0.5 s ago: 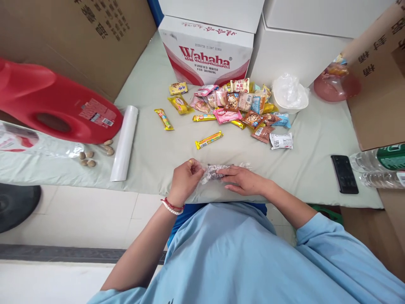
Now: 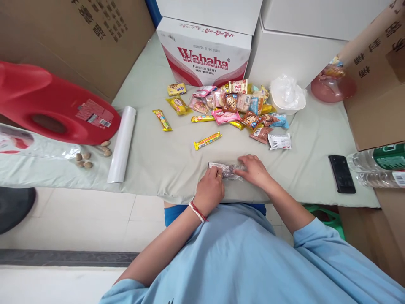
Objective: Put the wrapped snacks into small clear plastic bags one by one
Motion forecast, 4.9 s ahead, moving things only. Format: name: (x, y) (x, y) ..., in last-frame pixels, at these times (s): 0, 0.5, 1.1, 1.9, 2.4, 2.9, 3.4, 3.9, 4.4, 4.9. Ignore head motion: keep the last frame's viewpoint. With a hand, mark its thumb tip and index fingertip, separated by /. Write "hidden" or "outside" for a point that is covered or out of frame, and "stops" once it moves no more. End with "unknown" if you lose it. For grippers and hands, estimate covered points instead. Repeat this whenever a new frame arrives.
brown wrapped snack in clear bag: (223, 170) (215, 166) (235, 176) (350, 82) (337, 95) (323, 108) (309, 121) (311, 122) (315, 124) (315, 124)
pink translucent bowl: (330, 88) (330, 88) (330, 88) (330, 88) (330, 95) (329, 103) (327, 115) (327, 120) stops
small empty clear plastic bag: hidden hidden hidden hidden hidden hidden hidden (282, 105) (239, 162) (225, 165)
left hand: (218, 182)/(222, 172) (216, 182)/(220, 171) (229, 179)/(233, 170) (204, 178)/(212, 167) unknown
right hand: (237, 169)/(239, 162) (219, 165)/(218, 167) (237, 166)/(235, 173) (358, 82)/(364, 81) unknown

